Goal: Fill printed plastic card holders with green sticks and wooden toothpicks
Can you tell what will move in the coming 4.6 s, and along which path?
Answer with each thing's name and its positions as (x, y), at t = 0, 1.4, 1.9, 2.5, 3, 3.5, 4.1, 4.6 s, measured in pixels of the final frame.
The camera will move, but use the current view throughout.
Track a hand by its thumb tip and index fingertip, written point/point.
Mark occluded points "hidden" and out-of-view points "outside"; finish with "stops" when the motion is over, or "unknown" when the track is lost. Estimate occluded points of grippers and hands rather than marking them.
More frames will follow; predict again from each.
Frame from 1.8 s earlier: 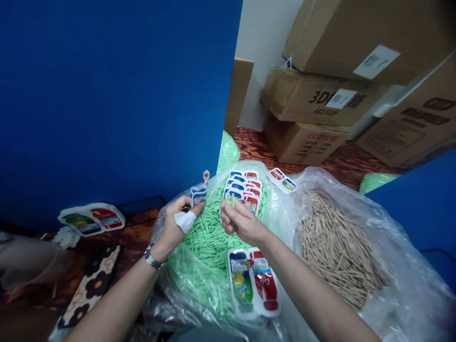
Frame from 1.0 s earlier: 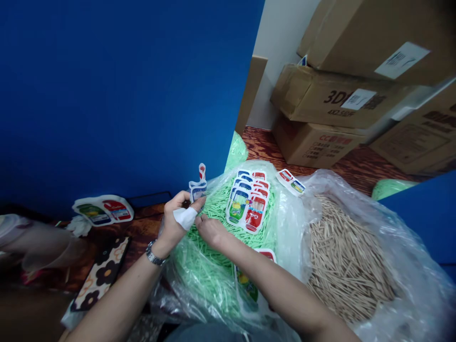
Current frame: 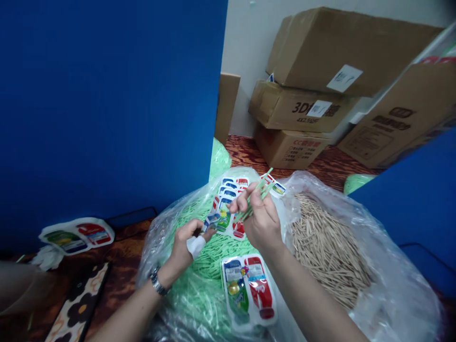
red, blue and green printed plastic pouch: (212, 222) (217, 224) (223, 224) (224, 230) (232, 219) stops
red, blue and green printed plastic pouch: (248, 289) (248, 289) (248, 289) (248, 289) (248, 289) (250, 276) (253, 251) (269, 260)
small bunch of green sticks: (257, 193) (222, 213) hidden hidden hidden hidden hidden hidden
left hand: (211, 231)/(203, 235) (215, 236)/(212, 232) (208, 230)/(206, 226) (223, 229)/(222, 224) (230, 246)/(238, 238) (233, 242)/(239, 236) (259, 266)/(255, 246) (282, 275)/(276, 265)
right hand: (254, 191)/(246, 195) (225, 217)/(219, 206) (233, 211)/(234, 210) (238, 226)/(240, 218) (243, 235)/(243, 224) (253, 250)/(256, 251) (268, 243)/(265, 247) (313, 269)/(302, 258)

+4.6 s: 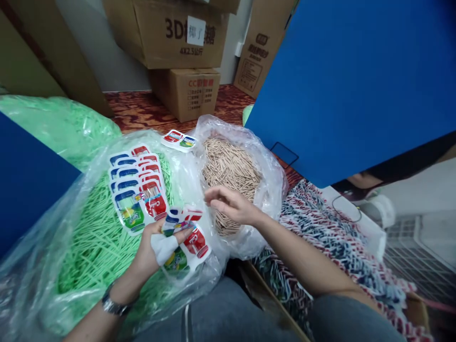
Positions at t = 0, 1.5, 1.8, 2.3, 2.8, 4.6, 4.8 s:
red, blue and green printed plastic pouch: (181, 223) (183, 223) (184, 222) (182, 222) (191, 206) (200, 205) (197, 206)
small bunch of tan wooden sticks: hidden hidden hidden hidden (238, 226) (236, 169) (222, 176)
left hand: (191, 230)/(189, 223) (194, 230)/(192, 218) (195, 229)/(193, 220) (192, 231)/(191, 224) (200, 212)/(197, 210) (203, 214)/(201, 214) (202, 214)/(198, 216)
right hand: (211, 208)/(204, 203) (235, 229)/(234, 225) (234, 224)/(237, 228) (239, 225)/(239, 227) (235, 225)/(234, 231) (229, 172)/(223, 174) (218, 177)/(208, 181)

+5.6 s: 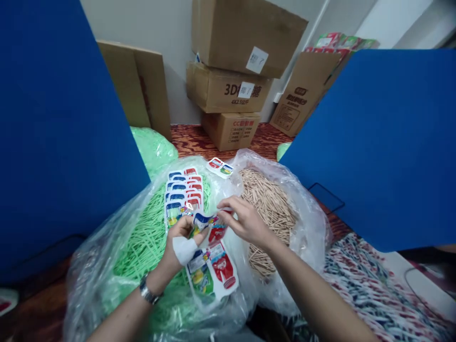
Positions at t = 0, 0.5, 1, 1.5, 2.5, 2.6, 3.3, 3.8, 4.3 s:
red, blue and green printed plastic pouch: (209, 227) (154, 226) (120, 220) (122, 219) (127, 212) (120, 213) (125, 213) (119, 211) (139, 222)
small bunch of green sticks: hidden hidden hidden hidden hidden hidden hidden (150, 257) (176, 234)
left hand: (209, 228)/(202, 228) (157, 234)/(144, 243) (126, 236)/(116, 244) (128, 234)/(118, 243) (130, 228)/(120, 240) (126, 228)/(115, 240) (128, 229)/(116, 242) (122, 229)/(114, 239) (143, 238)/(130, 250)
right hand: (219, 215)/(216, 211) (150, 225)/(157, 224) (153, 260)/(155, 259) (143, 265)/(145, 261) unknown

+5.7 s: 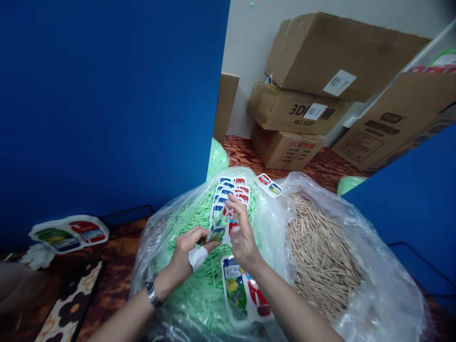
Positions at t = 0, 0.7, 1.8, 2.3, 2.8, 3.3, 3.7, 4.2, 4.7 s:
red, blue and green printed plastic pouch: (219, 235) (221, 232) (229, 225) stops
red, blue and green printed plastic pouch: (247, 289) (247, 289) (247, 289) (251, 280) (264, 271) (283, 262) (291, 275) (278, 270) (277, 281)
left hand: (214, 242)/(210, 244) (218, 237)/(213, 225) (228, 250)/(234, 246) (232, 245)/(235, 242) (257, 266)/(246, 226) (280, 272)/(273, 271) (290, 287)/(283, 285) (291, 290)/(286, 276) (283, 300)/(290, 292)
right hand: (234, 221)/(227, 204) (239, 221)/(239, 221) (250, 234)/(249, 224) (256, 256)/(259, 256) (270, 245)/(268, 252) (305, 262)/(295, 258) (300, 277)/(299, 275) (313, 270)/(306, 256) (295, 293)/(284, 283)

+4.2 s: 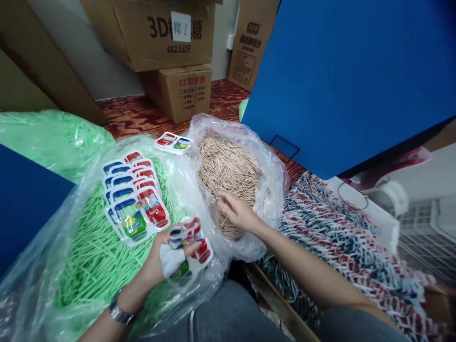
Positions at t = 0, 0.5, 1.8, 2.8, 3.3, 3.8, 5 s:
red, blue and green printed plastic pouch: (185, 235) (193, 240) (192, 240) (204, 216) (207, 221) (201, 212) (208, 237)
left hand: (201, 241)/(200, 229) (200, 252)/(208, 237) (196, 252)/(201, 245) (212, 209)/(214, 192) (217, 217)/(220, 202) (213, 207)/(215, 190) (213, 227)/(217, 213)
right hand: (219, 206)/(214, 197) (213, 233)/(206, 230) (219, 217)/(218, 215) (219, 217)/(218, 222) (215, 234)/(213, 235) (218, 214)/(219, 220) unknown

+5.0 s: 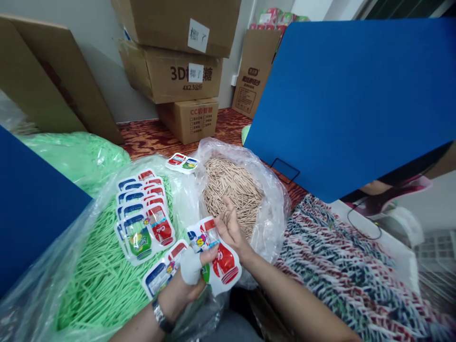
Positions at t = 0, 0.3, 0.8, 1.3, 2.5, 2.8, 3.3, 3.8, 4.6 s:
red, blue and green printed plastic pouch: (214, 255) (189, 247) (174, 238) (177, 245) (195, 241) (193, 240) (194, 239) (189, 239) (120, 254)
small bunch of tan wooden sticks: hidden hidden hidden (217, 226) (210, 212) (211, 209) (208, 216) (195, 229) hidden
left hand: (220, 245)/(223, 231) (208, 253)/(202, 220) (192, 241)/(187, 230) (193, 249)/(188, 246) (201, 250)/(199, 248) (201, 249)/(198, 249) (200, 248)/(195, 250) (196, 246)/(188, 253) (128, 256)/(129, 263)

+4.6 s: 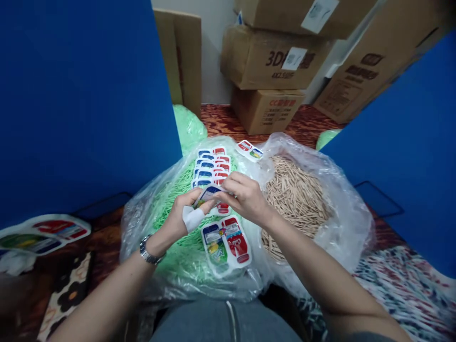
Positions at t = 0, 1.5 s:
red, blue and green printed plastic pouch: (210, 197) (168, 195)
left hand: (214, 202)/(211, 207) (173, 204)/(172, 202)
right hand: (214, 195)/(222, 199) (174, 266)/(172, 248)

